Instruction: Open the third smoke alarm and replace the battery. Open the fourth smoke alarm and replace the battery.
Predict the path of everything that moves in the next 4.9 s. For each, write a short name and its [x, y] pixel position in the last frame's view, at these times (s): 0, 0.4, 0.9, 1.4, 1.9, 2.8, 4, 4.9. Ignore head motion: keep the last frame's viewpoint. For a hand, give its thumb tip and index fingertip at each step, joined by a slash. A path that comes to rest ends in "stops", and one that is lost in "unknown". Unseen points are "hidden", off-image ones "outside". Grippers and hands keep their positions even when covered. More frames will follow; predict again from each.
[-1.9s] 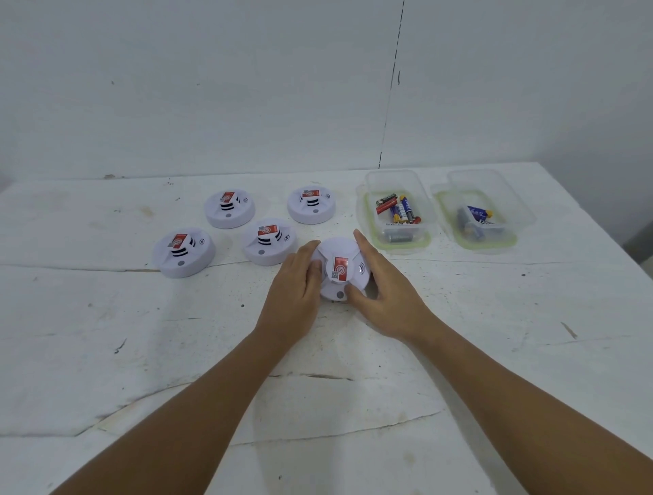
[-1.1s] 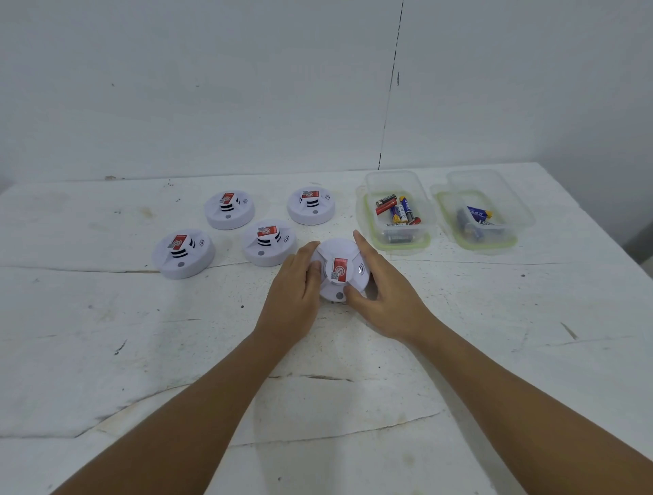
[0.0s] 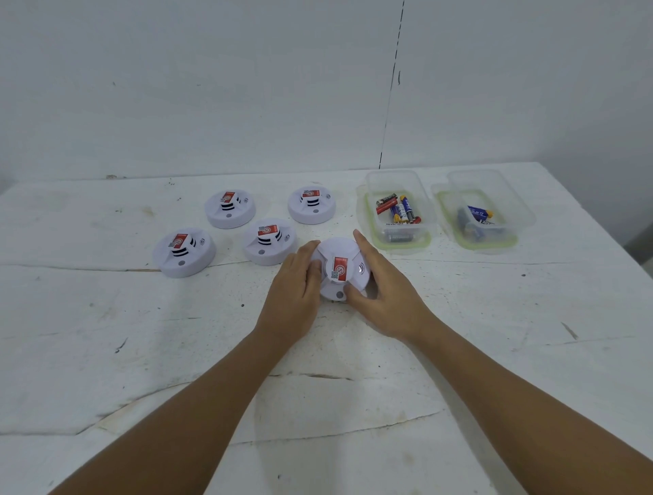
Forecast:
white round smoke alarm: [341, 268] [341, 268] [341, 269] [331, 270] [177, 213] [154, 215] stops
white round smoke alarm: [230, 208] [230, 208] [230, 208] [230, 208] [230, 208] [225, 207] [325, 212] [325, 241]
white mounting plate: hidden hidden hidden hidden hidden hidden [326, 207] [331, 235]
left hand: [313, 261]/[317, 243] [314, 260]/[317, 243] [315, 260]/[318, 245] [307, 259]/[311, 242] [150, 203]/[154, 195] [134, 204]/[134, 206] [304, 190]/[306, 211] [299, 200]/[331, 209]
right hand: [344, 288]/[356, 232] [343, 288]/[356, 232] [343, 288]/[356, 232] [336, 288]/[346, 235] [224, 211]/[221, 195] [218, 225]/[217, 196] [352, 190]/[336, 215] [320, 246]/[337, 215]

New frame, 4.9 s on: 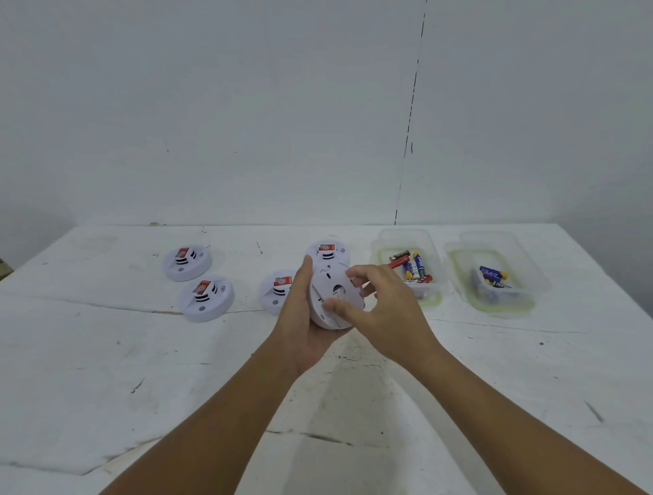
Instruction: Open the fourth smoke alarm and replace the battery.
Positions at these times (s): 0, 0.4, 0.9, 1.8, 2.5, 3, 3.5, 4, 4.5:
white round smoke alarm: [334, 297] [331, 296] [329, 298] [311, 286] [318, 296] [322, 302] stops
white mounting plate: [338, 293] [332, 293] [329, 297] [361, 340] [348, 344] stops
black battery: hidden hidden hidden [308, 279] [314, 287] [321, 290] [321, 292] [324, 290] [352, 291]
black battery: hidden hidden hidden [303, 271] [309, 280] [317, 282] stops
left hand: [312, 258]/[342, 266] [310, 257]/[340, 268] [309, 264]/[340, 271] [295, 261]/[318, 260] [302, 271]/[333, 270] [308, 275]/[332, 275] [308, 278]/[334, 279] [311, 274]/[334, 278] [311, 274]/[338, 277]
right hand: [327, 303]/[346, 274] [324, 304]/[343, 272] [321, 312]/[337, 275] [349, 354]/[361, 318] [325, 300]/[331, 284] [316, 300]/[330, 280] [314, 301]/[330, 285] [318, 291]/[334, 281] [356, 278]/[356, 271]

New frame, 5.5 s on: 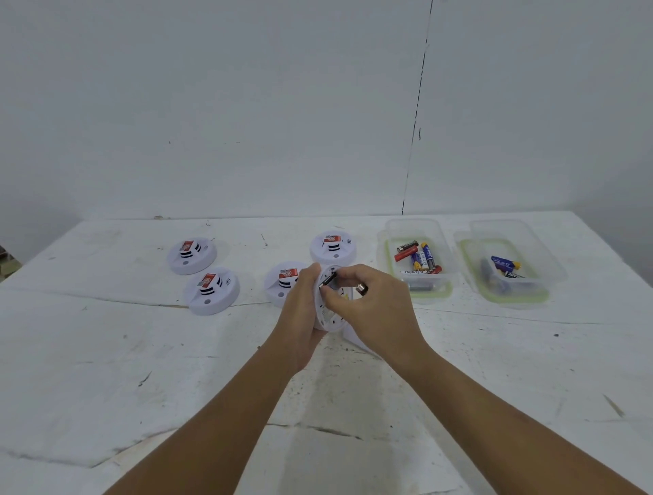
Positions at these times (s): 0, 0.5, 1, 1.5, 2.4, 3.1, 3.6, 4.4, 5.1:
white round smoke alarm: [331, 298] [334, 301] [333, 293] [364, 266] [437, 246] [425, 244] [392, 243] [378, 239] [378, 241]
black battery: [362, 289] [365, 289] [368, 283] [424, 277] [498, 270] [503, 274] hidden hidden hidden
black battery: [329, 280] [332, 281] [334, 278] [389, 265] [495, 250] [491, 258] hidden hidden hidden
left hand: [317, 266]/[334, 265] [320, 271]/[346, 274] [328, 263]/[342, 272] [361, 239]/[372, 252] [438, 211]/[442, 224] [421, 209]/[432, 222] [384, 210]/[396, 218] [369, 208]/[381, 217] [369, 210]/[382, 219]
right hand: [324, 287]/[329, 274] [331, 290]/[333, 281] [335, 276]/[334, 270] [387, 275]/[387, 247] [501, 258]/[486, 245] [495, 261]/[492, 227] [456, 223]/[452, 219] [416, 253]/[411, 249] [417, 244]/[415, 245]

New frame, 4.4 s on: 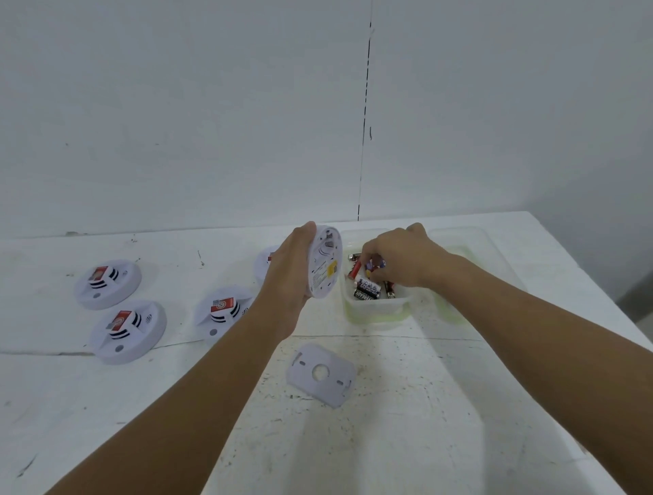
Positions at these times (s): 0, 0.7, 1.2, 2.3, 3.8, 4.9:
white round smoke alarm: [323, 261] [325, 263] [323, 264] [301, 278] [300, 310] [311, 290]
blue and yellow battery: [373, 264] [367, 263] [364, 268] [358, 226] [297, 299] [307, 281]
left hand: [311, 226]/[327, 234] [311, 229]/[329, 236] [311, 228]/[326, 236] [281, 244]/[307, 248] [275, 272]/[314, 277] [293, 253]/[321, 263]
right hand: [370, 270]/[365, 265] [372, 259]/[370, 258] [369, 270]/[364, 261] [370, 213]/[361, 224] [319, 289]/[316, 284] [312, 287]/[309, 276]

